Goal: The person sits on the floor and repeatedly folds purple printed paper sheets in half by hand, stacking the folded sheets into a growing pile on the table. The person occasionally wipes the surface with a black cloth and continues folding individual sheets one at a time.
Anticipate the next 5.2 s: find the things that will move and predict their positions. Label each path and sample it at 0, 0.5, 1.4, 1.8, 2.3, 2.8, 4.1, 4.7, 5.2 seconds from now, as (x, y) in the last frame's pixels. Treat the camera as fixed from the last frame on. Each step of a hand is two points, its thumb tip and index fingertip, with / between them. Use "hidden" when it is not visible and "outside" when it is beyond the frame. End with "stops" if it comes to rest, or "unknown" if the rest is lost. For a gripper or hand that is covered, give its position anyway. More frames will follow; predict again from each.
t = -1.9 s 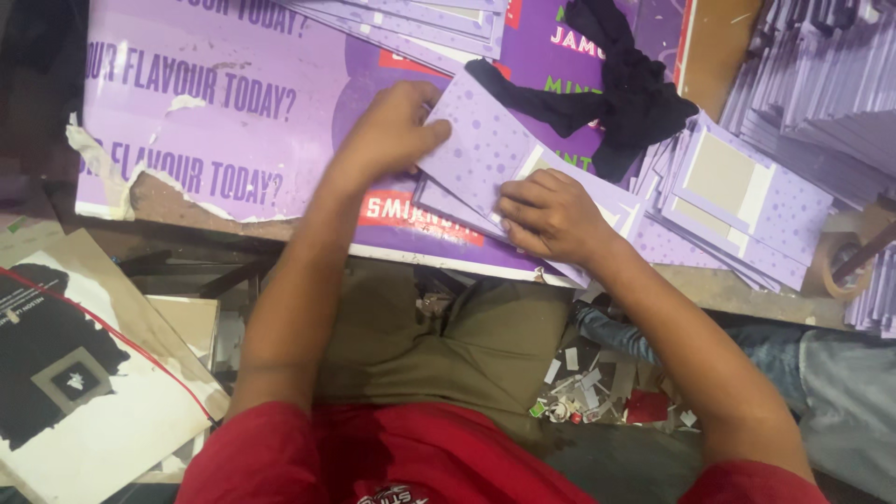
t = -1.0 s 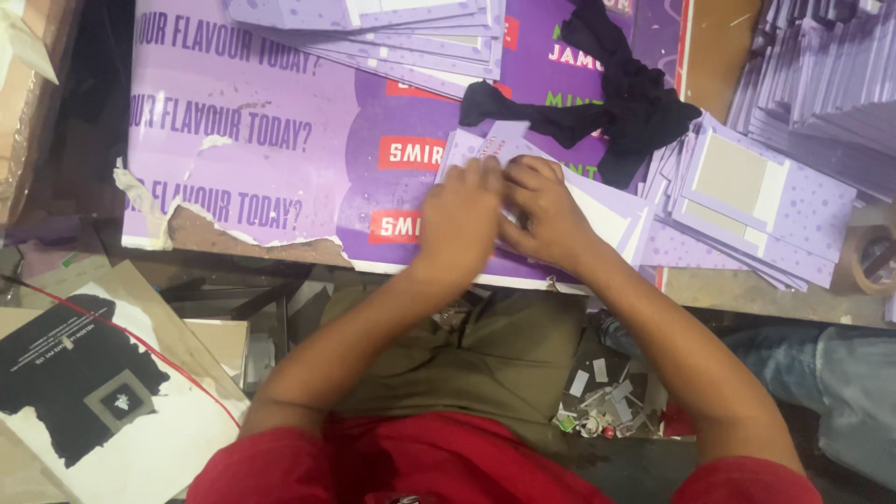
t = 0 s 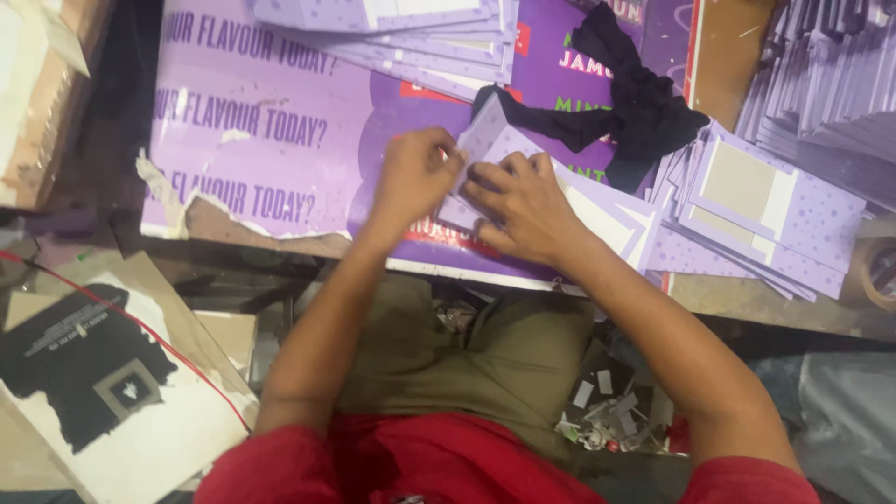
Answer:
purple dotted paper sheet: (529, 189) (524, 187) (530, 189) (509, 131) (404, 15) (412, 9) stops
purple dotted paper sheet: hidden hidden hidden (529, 223) (547, 201) (536, 196) (521, 196) (538, 204) (511, 188)
left hand: (461, 158)/(455, 156) (464, 156)/(458, 155) (464, 169)/(461, 138) (438, 111)/(428, 76) (378, 34)/outside (474, 163)/(448, 119) (476, 126)/(473, 103) (535, 151)/(535, 131) (456, 145)/(463, 133)
right hand: (483, 226)/(476, 189) (485, 228)/(466, 197) (513, 175)/(518, 148) (598, 180)/(604, 156) (565, 217)/(584, 192) (524, 243)/(534, 205) (506, 224)/(504, 195) (503, 235)/(497, 216) (502, 245)/(492, 221)

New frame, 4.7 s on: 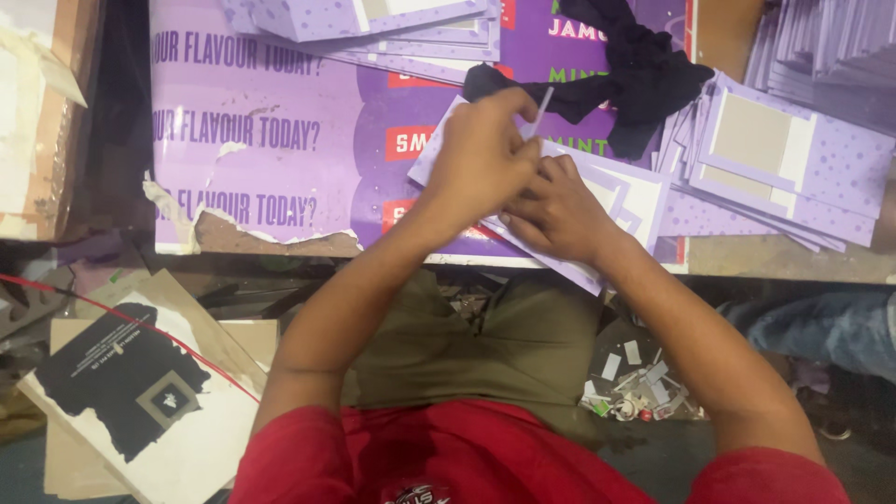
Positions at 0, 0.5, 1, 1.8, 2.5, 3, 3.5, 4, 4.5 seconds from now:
purple dotted paper sheet: (539, 189) (509, 176) (504, 173) (511, 171) (512, 177) (506, 182) (535, 199) (533, 175) (537, 182)
left hand: (528, 136)/(525, 116) (449, 142)/(455, 128) (435, 143)/(440, 127) (478, 143)/(491, 121) (481, 143)/(484, 124) (453, 145)/(453, 112) (476, 167)/(466, 125) (495, 207)/(494, 160) (503, 203)/(510, 159)
right hand: (508, 224)/(500, 206) (508, 235)/(496, 212) (508, 237)/(493, 217) (505, 233)/(498, 202) (517, 183)/(514, 155) (518, 180)/(518, 151) (500, 199)/(495, 156) (510, 190)/(509, 161) (522, 194)/(520, 163)

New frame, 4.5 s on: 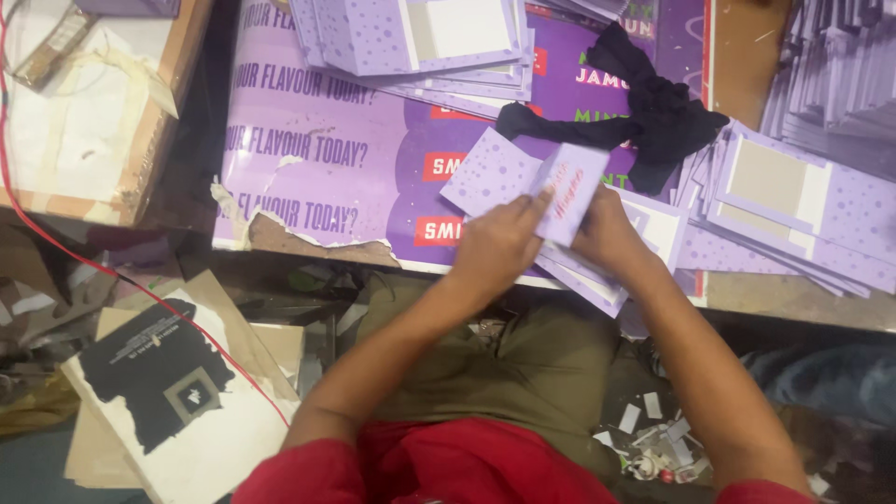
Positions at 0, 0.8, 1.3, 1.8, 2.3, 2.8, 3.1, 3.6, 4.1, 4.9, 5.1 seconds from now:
purple dotted paper sheet: (567, 207) outside (416, 37) (416, 37) (416, 37) (416, 37) (416, 37) (416, 37) (416, 37) hidden hidden
purple dotted paper sheet: (532, 221) (529, 210) (530, 211) (551, 215) (545, 207) (566, 221) (554, 220) (543, 214) (572, 224) (440, 50) (385, 16)
purple dotted paper sheet: hidden hidden hidden hidden hidden hidden hidden hidden (521, 206) (556, 217) (562, 218)
left hand: (531, 231)/(540, 190) (322, 39)/(305, 40) (436, 113)/(412, 81) (500, 177)/(484, 157) (483, 158)/(476, 136) (515, 198)/(508, 175) (502, 204)/(503, 188) (515, 243)/(517, 231) (548, 261)/(548, 243) (379, 85)/(373, 77) (353, 35)/(300, 10)
right hand: (548, 224)/(548, 196) (546, 237)/(566, 194) (549, 240)/(567, 203) (522, 268)/(534, 213) (515, 268)/(534, 213) (520, 268)/(526, 207) (516, 264)/(518, 205) (515, 263)/(517, 209) (532, 265)/(534, 229) (541, 252)/(569, 206) (542, 254)/(561, 212)

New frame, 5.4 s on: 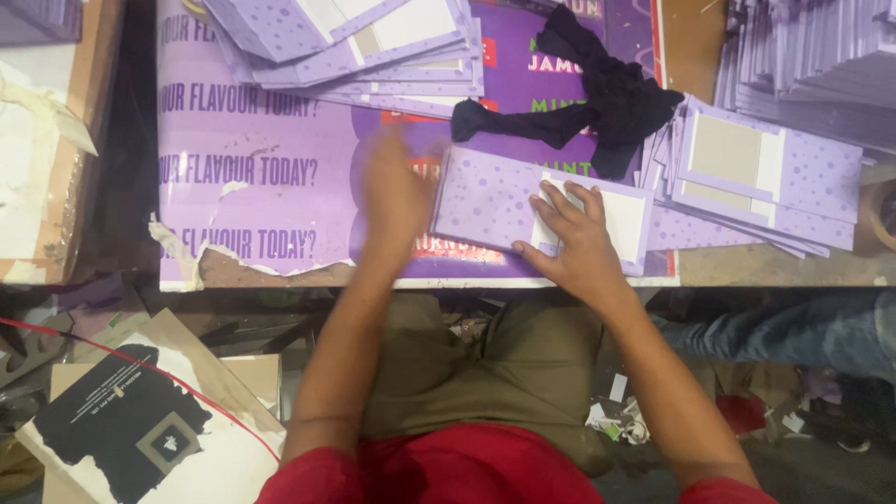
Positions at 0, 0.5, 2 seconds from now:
left hand: (441, 150)/(404, 131) (465, 192)/(441, 162) (496, 226)/(498, 213)
right hand: (518, 250)/(534, 204) (517, 273)/(513, 224) (499, 264)/(491, 221)

